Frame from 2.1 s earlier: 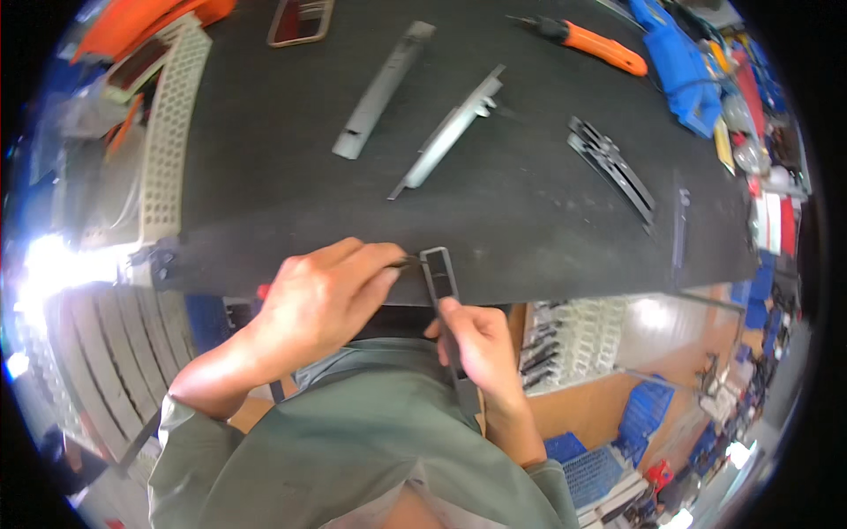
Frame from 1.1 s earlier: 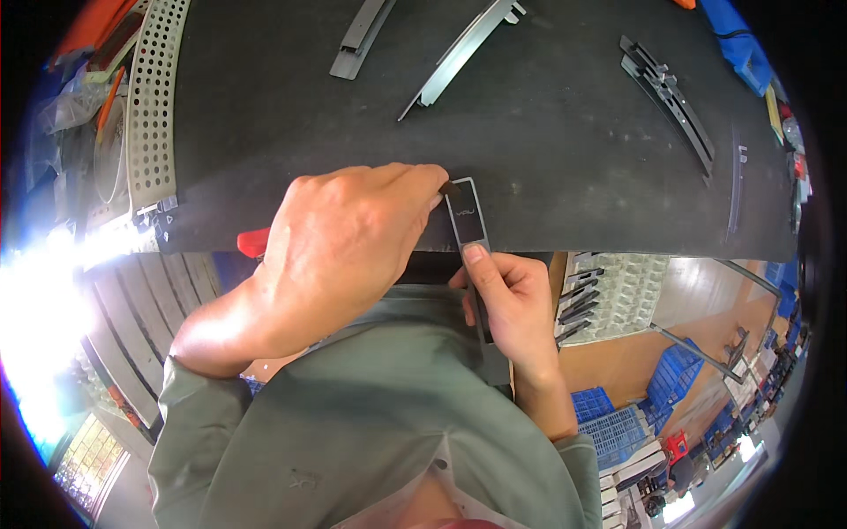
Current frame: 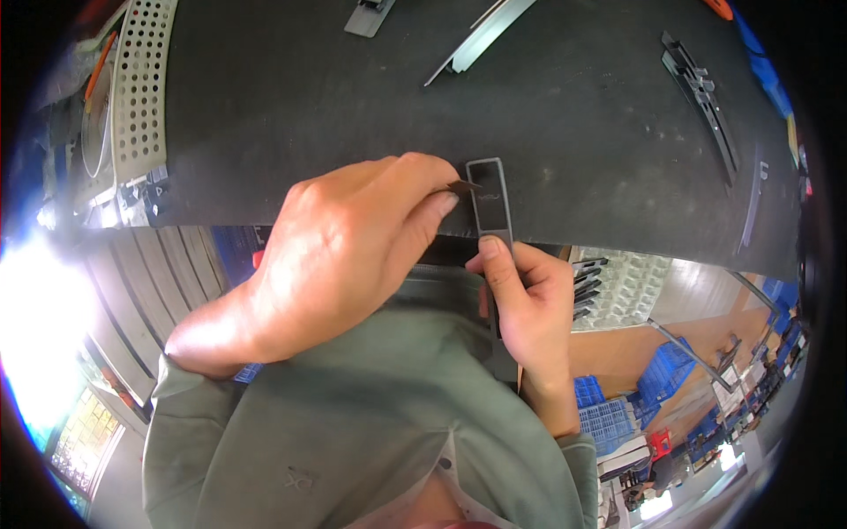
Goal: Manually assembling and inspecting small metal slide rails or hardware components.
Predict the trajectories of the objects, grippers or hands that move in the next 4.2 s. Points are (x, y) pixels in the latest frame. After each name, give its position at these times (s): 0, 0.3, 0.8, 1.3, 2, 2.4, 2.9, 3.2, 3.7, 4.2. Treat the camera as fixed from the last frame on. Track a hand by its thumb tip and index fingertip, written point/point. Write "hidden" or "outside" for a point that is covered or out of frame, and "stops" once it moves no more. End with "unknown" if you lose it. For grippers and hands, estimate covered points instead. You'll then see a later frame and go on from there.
dark narrow strip with glossy logo panel: (496, 262) (503, 260) (497, 252) (497, 245) (497, 239) (498, 235) (501, 231) (493, 259) (476, 264) (487, 255)
red-handled utility knife: (368, 216) (384, 253) (398, 268) (397, 267) (373, 257) (388, 265) (413, 275) (430, 305) (412, 307) (374, 325)
left hand: (433, 210)/(438, 184) (446, 245)/(459, 208) (448, 264)/(457, 203) (446, 266)/(458, 205) (439, 260)/(454, 211) (442, 263)/(460, 208) (452, 273)/(464, 208) (464, 325)/(460, 252) (434, 308)/(430, 332) (430, 278)/(426, 321)
right hand: (483, 243)/(479, 279) (521, 236)/(477, 256) (507, 246)/(477, 267) (499, 247)/(482, 271) (491, 249)/(490, 259) (487, 245)/(492, 270) (495, 243)/(480, 261) (479, 276)/(478, 277) (459, 276)/(473, 274) (470, 268)/(478, 264)

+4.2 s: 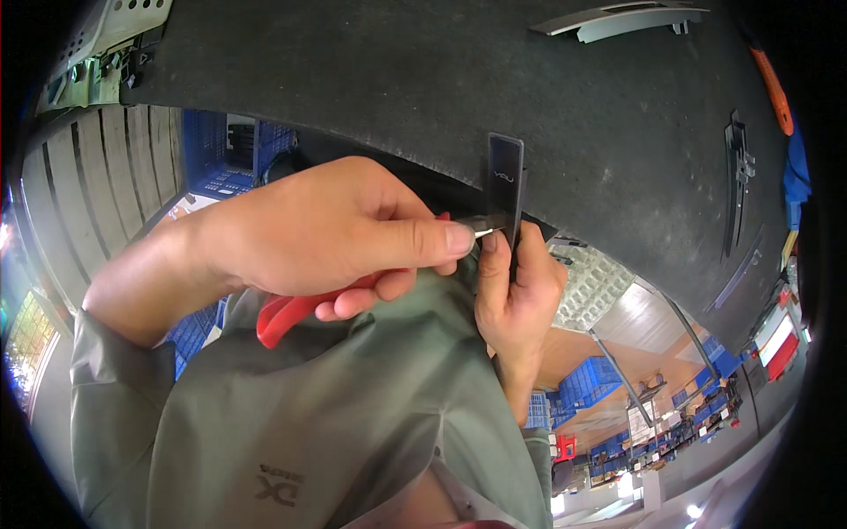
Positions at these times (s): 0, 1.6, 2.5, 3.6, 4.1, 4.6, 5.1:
red-handled utility knife: (375, 274) (414, 254) (419, 243) (421, 243) (419, 233) (363, 200) (414, 222)
left hand: (463, 238)/(432, 282) (454, 272)/(420, 265) (456, 258)/(424, 266) (461, 249)/(430, 271) (462, 246)/(441, 202) (431, 190)/(432, 155) (435, 258)/(434, 190)
right hand: (483, 234)/(490, 233) (480, 217)/(477, 244) (483, 226)/(483, 230) (475, 229)/(486, 239) (483, 219)/(484, 248) (512, 227)/(483, 246) (498, 226)/(479, 247)

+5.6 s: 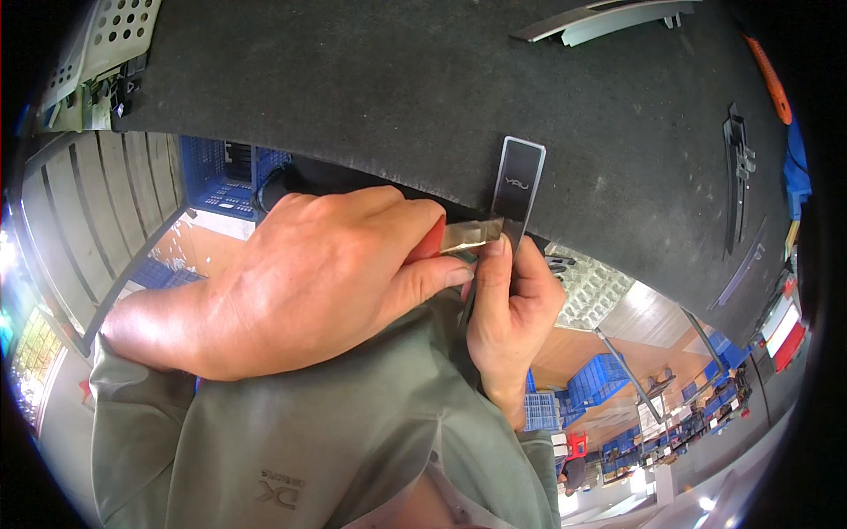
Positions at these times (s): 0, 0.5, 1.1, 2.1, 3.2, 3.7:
red-handled utility knife: (410, 243) (412, 241) (409, 235) (400, 248) (425, 258) (422, 257)
left hand: (443, 281)/(427, 220) (447, 277)/(427, 220) (442, 263)/(416, 226) (435, 272)/(421, 240) (457, 268)/(428, 245) (454, 264)/(429, 244)
right hand: (493, 240)/(471, 247) (482, 243)/(479, 260) (478, 242)/(480, 258) stops

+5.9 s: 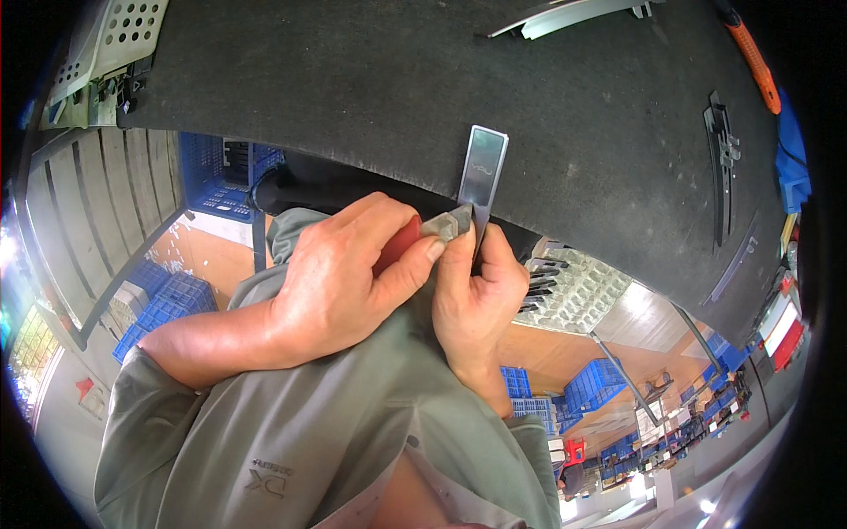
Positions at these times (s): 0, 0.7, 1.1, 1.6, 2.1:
right hand: (449, 224)/(450, 237) (448, 223)/(452, 242) (447, 224)/(451, 242) (452, 226)/(454, 231) (455, 241)/(463, 217)

